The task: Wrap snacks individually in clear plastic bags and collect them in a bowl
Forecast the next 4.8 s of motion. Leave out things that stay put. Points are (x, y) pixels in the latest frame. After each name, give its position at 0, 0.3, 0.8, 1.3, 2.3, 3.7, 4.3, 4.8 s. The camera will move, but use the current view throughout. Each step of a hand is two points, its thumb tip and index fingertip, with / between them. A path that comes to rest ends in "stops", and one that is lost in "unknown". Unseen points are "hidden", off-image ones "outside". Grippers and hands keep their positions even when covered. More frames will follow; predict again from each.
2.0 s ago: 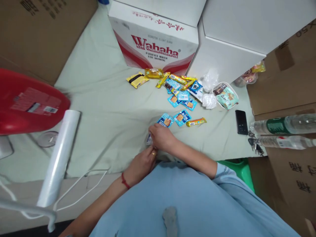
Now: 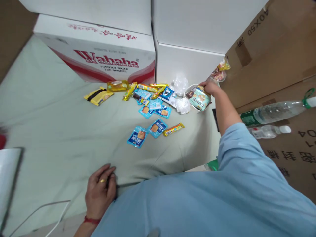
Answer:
white bowl of snacks: (198, 98) (198, 98) (196, 98) (210, 92) (215, 85) (211, 89) stops
plastic-wrapped snack bundle: hidden (201, 88) (202, 88) (216, 83) (218, 76) (215, 77) stops
clear plastic bag: (183, 105) (183, 105) (183, 105) (183, 105) (183, 105) (191, 112) (169, 143) (163, 144)
left hand: (114, 174)/(116, 167) (114, 174)/(116, 168) (115, 174)/(117, 168) (115, 174)/(117, 168) (117, 174)/(118, 169) (121, 162)/(125, 160) (162, 141)/(160, 141) (156, 142)/(155, 142)

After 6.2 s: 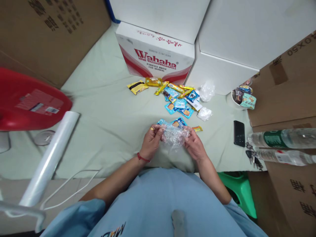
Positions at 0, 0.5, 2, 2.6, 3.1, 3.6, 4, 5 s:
clear plastic bag: (174, 137) (173, 138) (172, 133) (162, 139) (156, 140) (149, 142) (157, 142) (155, 140)
left hand: (163, 128)/(161, 130) (158, 126)/(157, 131) (143, 123)/(143, 123) (130, 118)/(129, 121) (129, 124)/(127, 126) (133, 146)/(137, 133) (147, 133)/(146, 136) (143, 140)/(143, 127)
right hand: (185, 138)/(184, 130) (188, 134)/(184, 132) (198, 133)/(198, 134) (195, 148)/(189, 152) (167, 149)/(162, 137) (161, 149)/(155, 154) (176, 152)/(169, 155) (182, 155)/(177, 151)

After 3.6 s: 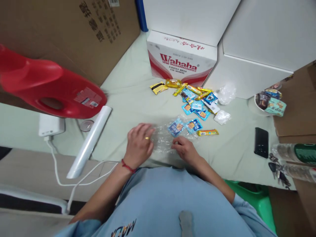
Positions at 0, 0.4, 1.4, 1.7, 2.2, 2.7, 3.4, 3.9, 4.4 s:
clear plastic bag: (165, 139) (173, 140) (173, 138) (173, 136) (170, 137) stops
dark blue snack packet: (210, 99) (210, 99) (210, 99) (210, 99) (206, 101) (210, 101) (202, 111) (169, 141) (171, 143)
left hand: (152, 140)/(156, 130) (164, 131)/(163, 133) (160, 136)/(161, 125) stops
right hand: (176, 147)/(170, 151) (190, 152)/(183, 154) (196, 156)/(191, 151) (215, 128)/(211, 125) (209, 101)/(205, 97) (206, 103)/(206, 101) (202, 111)/(197, 108) (166, 138)/(167, 136) (180, 113)/(179, 112)

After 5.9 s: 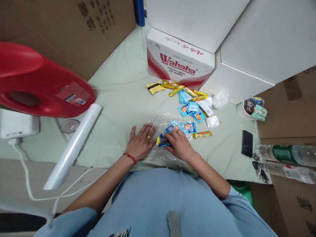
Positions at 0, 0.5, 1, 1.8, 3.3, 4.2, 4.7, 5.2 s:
clear plastic bag: (165, 142) (165, 142) (165, 142) (167, 132) (155, 131) (176, 138) (160, 132) (156, 132)
dark blue snack packet: (165, 141) (183, 134) (166, 137) (166, 137) (163, 134) (169, 139) (160, 133) hidden
small dark snack bar with yellow end: (162, 141) (181, 132) (163, 137) (163, 136) (159, 133) (166, 139) hidden hidden
left hand: (155, 139)/(157, 127) (155, 141)/(156, 127) (143, 142)/(150, 130) (144, 124)/(143, 124) (136, 124)/(135, 120) (165, 143)/(172, 135) (164, 144)/(169, 142) (144, 144)/(149, 142)
right hand: (165, 147)/(164, 135) (182, 139)/(181, 129) (171, 150)/(168, 139) (188, 133)/(186, 133) (168, 142)/(159, 140) (184, 141)/(184, 138) (164, 127)/(163, 128) (153, 140)/(156, 133)

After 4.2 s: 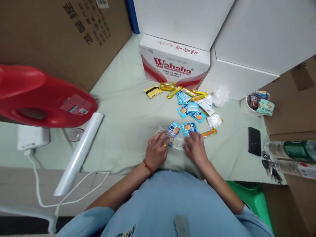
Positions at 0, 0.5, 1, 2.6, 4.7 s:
white bowl of snacks: (257, 105) (257, 105) (257, 105) (251, 104) (260, 96)
clear plastic bag: (175, 140) (158, 135) (155, 134) (254, 99) hidden
dark blue snack packet: (169, 141) (160, 135) hidden (253, 100) hidden
left hand: (165, 145)/(172, 137) (164, 146)/(169, 144) (144, 148)/(148, 146) (150, 148)/(156, 137) (161, 153)/(164, 146)
right hand: (185, 143)/(185, 139) (163, 129)/(163, 130) (154, 143)/(156, 136) (257, 93)/(257, 91) (237, 106)/(237, 106)

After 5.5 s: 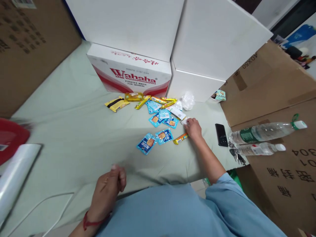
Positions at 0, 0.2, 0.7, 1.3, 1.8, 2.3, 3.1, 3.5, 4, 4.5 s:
second clear plastic bag: (186, 121) (198, 116) (163, 150) (145, 164) (151, 156) (156, 154) (151, 148) (150, 150) (151, 152) (153, 153)
left hand: (119, 165)/(121, 187) (114, 167)/(125, 172) (155, 161)/(155, 155) (149, 168)/(146, 161) (154, 162)/(150, 160) (150, 155)/(150, 159) (142, 153)/(141, 155) (150, 156)/(147, 158) (149, 156)/(149, 155) (151, 156)/(151, 153)
right hand: (186, 125)/(187, 124) (196, 114)/(195, 114) (166, 146)/(168, 143) (195, 116)/(193, 114) (161, 157)/(158, 152) (158, 158)/(159, 160) (164, 153)/(165, 155) (149, 158)/(152, 156) (151, 157)/(153, 158) (154, 157)/(157, 159)

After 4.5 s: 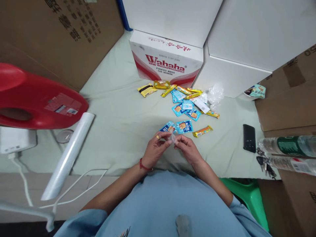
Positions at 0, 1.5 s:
second clear plastic bag: (173, 138) (179, 144)
left hand: (172, 141)/(171, 138) (159, 135)/(160, 130)
right hand: (174, 142)/(176, 144) (188, 143)/(188, 145)

